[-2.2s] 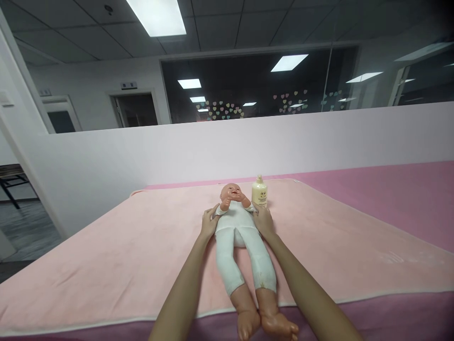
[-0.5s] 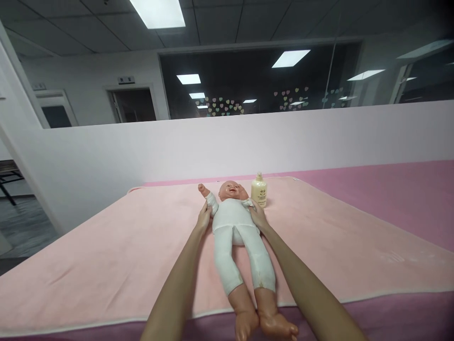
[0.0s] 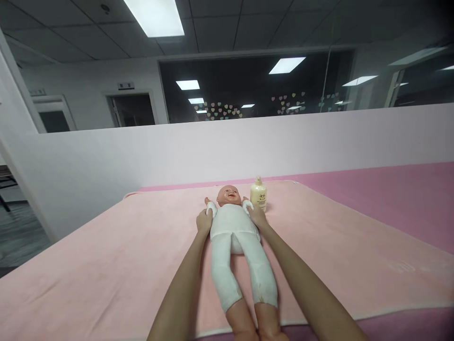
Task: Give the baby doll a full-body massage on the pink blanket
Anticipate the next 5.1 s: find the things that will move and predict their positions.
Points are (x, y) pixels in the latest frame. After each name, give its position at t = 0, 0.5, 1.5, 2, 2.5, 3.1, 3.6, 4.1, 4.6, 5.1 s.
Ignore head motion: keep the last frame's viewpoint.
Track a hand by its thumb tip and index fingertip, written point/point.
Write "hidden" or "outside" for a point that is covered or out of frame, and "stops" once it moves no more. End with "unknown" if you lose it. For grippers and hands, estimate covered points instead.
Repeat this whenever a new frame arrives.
left hand: (210, 209)/(213, 215) (211, 219)/(208, 219) (211, 212)/(212, 219) (211, 218)/(209, 216) (211, 212)/(213, 217) (211, 221)/(211, 215) (213, 212)/(215, 212) (212, 212)/(213, 220) (211, 218)/(212, 213) (210, 212)/(209, 221)
right hand: (248, 206)/(247, 208) (262, 218)/(256, 212) (251, 210)/(250, 208) (256, 216)/(255, 211) (250, 210)/(249, 209) (256, 213)/(254, 212) (251, 211)/(250, 205) (250, 211)/(250, 210) (257, 214)/(252, 207) (250, 209)/(250, 213)

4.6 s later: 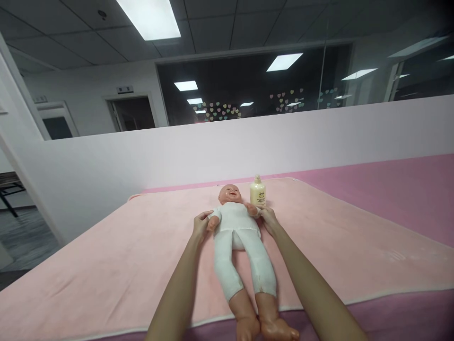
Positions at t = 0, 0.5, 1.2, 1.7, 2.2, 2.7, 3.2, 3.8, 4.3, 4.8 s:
left hand: (213, 218)/(213, 213) (212, 212)/(211, 220) (213, 218)/(214, 212) (213, 213)/(212, 222) (214, 220)/(216, 216) (213, 212)/(214, 219) (215, 217)/(215, 216) (213, 213)/(213, 220) (216, 215)/(213, 211) (203, 212)/(202, 210)
right hand: (256, 213)/(252, 206) (250, 208)/(250, 212) (255, 213)/(251, 207) (250, 209)/(249, 210) (253, 211)/(252, 210) (251, 209)/(249, 208) (252, 215)/(251, 209) (250, 210)/(250, 210) (249, 206)/(253, 201) (264, 204)/(264, 201)

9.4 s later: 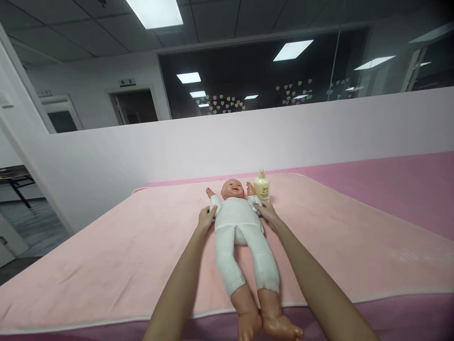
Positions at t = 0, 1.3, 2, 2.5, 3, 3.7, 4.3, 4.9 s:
left hand: (218, 206)/(217, 211) (219, 209)/(216, 211) (215, 210)/(211, 206) (204, 205)/(204, 204) (208, 209)/(201, 203) unknown
right hand: (254, 206)/(252, 203) (250, 206)/(252, 202) (252, 203)/(256, 197) (272, 198)/(268, 196) (268, 202)/(269, 199) (258, 206)/(260, 196) (256, 204)/(255, 204) (255, 204)/(254, 201)

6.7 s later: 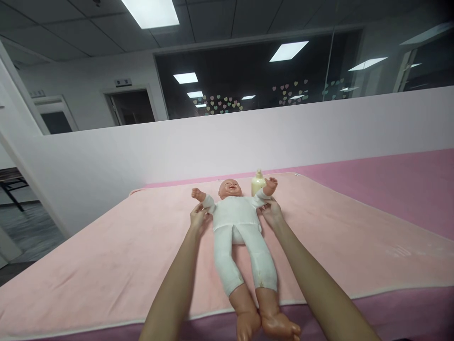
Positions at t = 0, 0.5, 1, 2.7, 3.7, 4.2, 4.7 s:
left hand: (211, 208)/(207, 203) (192, 207)/(190, 206) (208, 221)/(209, 209) (237, 235)/(240, 225) (227, 227)/(223, 214) (244, 273)/(249, 260) (230, 231)/(230, 219)
right hand: (263, 201)/(265, 197) (273, 201)/(275, 201) (287, 204)/(295, 198) unknown

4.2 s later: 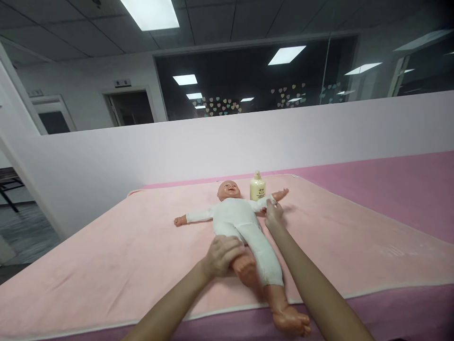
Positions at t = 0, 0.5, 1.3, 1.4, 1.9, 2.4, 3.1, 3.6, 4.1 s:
left hand: (243, 273)/(248, 259) (230, 231)/(229, 219) (226, 228)/(228, 214) (228, 233)/(230, 220) (236, 254)/(239, 242) (231, 246)/(228, 235) (211, 232)/(210, 223) (205, 210)/(198, 212) (218, 214)/(223, 199)

